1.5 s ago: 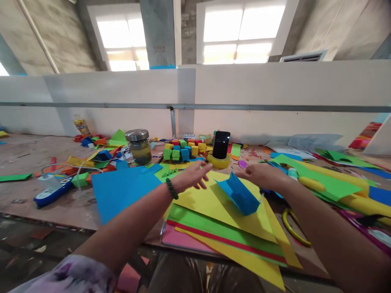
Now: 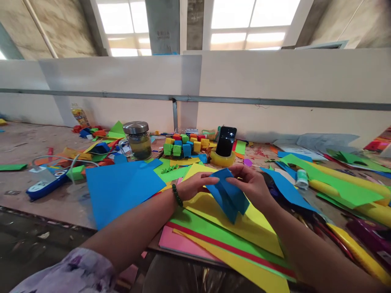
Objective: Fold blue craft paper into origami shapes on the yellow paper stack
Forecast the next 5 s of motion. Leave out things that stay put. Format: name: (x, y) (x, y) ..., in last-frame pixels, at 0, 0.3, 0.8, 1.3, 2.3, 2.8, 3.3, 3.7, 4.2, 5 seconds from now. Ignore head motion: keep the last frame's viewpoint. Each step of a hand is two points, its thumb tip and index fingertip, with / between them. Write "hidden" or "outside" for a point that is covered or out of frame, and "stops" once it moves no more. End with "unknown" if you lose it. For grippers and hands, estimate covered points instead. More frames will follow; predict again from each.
small folded blue paper: (229, 194) (228, 198) (226, 198) (229, 203) (224, 186) (221, 187) (222, 185) (222, 185) (225, 186) (220, 187)
left hand: (221, 184)/(224, 182) (225, 184)/(222, 185) (224, 185)/(221, 185) (224, 183)/(208, 191) (216, 174)/(209, 180) (215, 174)/(212, 174) (216, 173)/(212, 173) (216, 174)/(213, 173) (218, 176)/(214, 174) (218, 184)/(216, 179)
right hand: (227, 179)/(229, 171) (223, 181)/(223, 175) (223, 184)/(221, 175) (224, 180)/(224, 181) (230, 185)/(229, 177) (232, 182)/(232, 176) (232, 174)/(233, 174) (233, 176)/(234, 167) (237, 169)/(238, 172) (225, 184)/(226, 175)

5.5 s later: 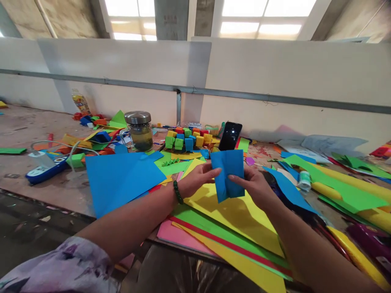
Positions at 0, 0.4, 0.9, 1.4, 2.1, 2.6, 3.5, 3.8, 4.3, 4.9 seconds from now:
small folded blue paper: (228, 173) (226, 187) (228, 189) (230, 192) (222, 193) (229, 197) (232, 207) (233, 205) (232, 202) (236, 205)
left hand: (221, 166)/(224, 170) (230, 176)/(220, 184) (225, 168)/(234, 183) (227, 172)/(235, 178) (222, 167)/(225, 176) (231, 174)/(234, 183) (232, 179)/(229, 183) (231, 178)/(228, 180) (233, 181)/(228, 185) (231, 180)/(225, 187)
right hand: (229, 176)/(227, 172) (232, 172)/(227, 172) (228, 175)/(227, 175) (227, 178)/(227, 180) (226, 179)/(230, 177) (232, 176)/(235, 180) (232, 178)/(238, 184) (232, 177)/(238, 183) (236, 180)/(244, 184) (235, 181)/(243, 179)

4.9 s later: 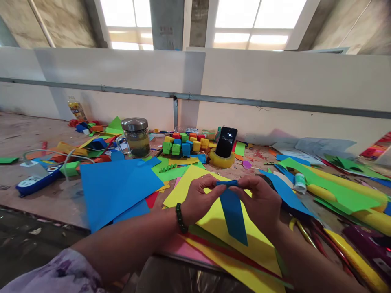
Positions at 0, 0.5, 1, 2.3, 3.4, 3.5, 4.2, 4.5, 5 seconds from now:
small folded blue paper: (233, 212) (236, 209) (230, 195) (234, 202) (219, 218) (220, 219) (219, 220) (222, 221) (229, 216)
left hand: (227, 186)/(222, 194) (229, 189)/(221, 192) (226, 184)/(220, 186) (224, 194)/(225, 196) (241, 200)/(232, 197) (240, 200)/(232, 197) (244, 206)/(233, 198) (244, 208)/(230, 200) (239, 199)/(237, 201)
right hand: (232, 187)/(239, 185) (227, 187)/(228, 186) (224, 189)/(224, 189) (241, 193)/(236, 186) (240, 191)/(234, 192) (240, 191)/(234, 191) (240, 194)/(231, 185) (230, 196)/(231, 192) (235, 190)/(237, 195)

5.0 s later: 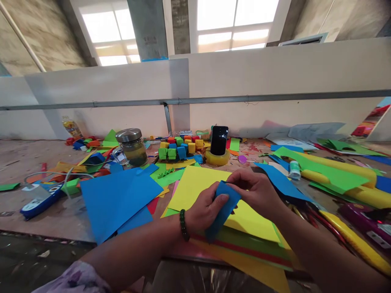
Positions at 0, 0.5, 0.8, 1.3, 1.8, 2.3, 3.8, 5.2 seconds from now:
small folded blue paper: (223, 210) (224, 212) (225, 212) (224, 191) (222, 196) (225, 196) (217, 194) (232, 211)
left hand: (229, 193)/(231, 195) (225, 189)/(232, 195) (227, 191)/(233, 195) (229, 200)/(227, 184) (226, 189)/(220, 196) (225, 196)/(230, 183) (221, 178)/(222, 180) (229, 185)/(232, 198)
right hand: (224, 185)/(229, 189) (226, 186)/(231, 191) (224, 184)/(230, 190) (228, 177)/(231, 180) (228, 176)/(229, 180) (229, 174)/(230, 179) (233, 178)/(224, 171) (227, 178)/(227, 180)

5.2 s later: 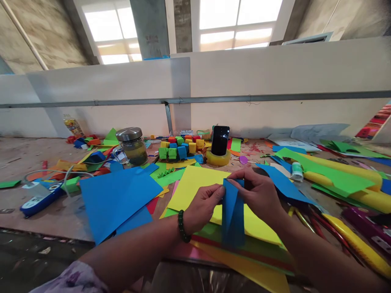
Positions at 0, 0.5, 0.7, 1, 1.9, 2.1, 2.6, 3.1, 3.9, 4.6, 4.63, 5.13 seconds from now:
small folded blue paper: (233, 213) (226, 206) (223, 206) (218, 208) (214, 179) (214, 185) (213, 185) (210, 192) (212, 193) (210, 192) stops
left hand: (230, 187)/(233, 200) (233, 195)/(232, 187) (231, 196)/(226, 186) (229, 196)/(225, 192) (202, 180)/(199, 167) (197, 177)/(195, 165) (200, 191)/(202, 184) (195, 194)/(195, 183) (195, 201)/(204, 200) (206, 220)/(207, 202) stops
right hand: (228, 179)/(228, 181) (231, 177)/(232, 180) (229, 178)/(230, 182) (226, 181)/(226, 182) (231, 179)/(237, 182) (229, 186)/(236, 190) (230, 182)/(232, 178) (226, 195)/(226, 191) (229, 198)/(230, 190) (230, 196)/(222, 197) (229, 197)/(220, 200) (225, 205)/(211, 204)

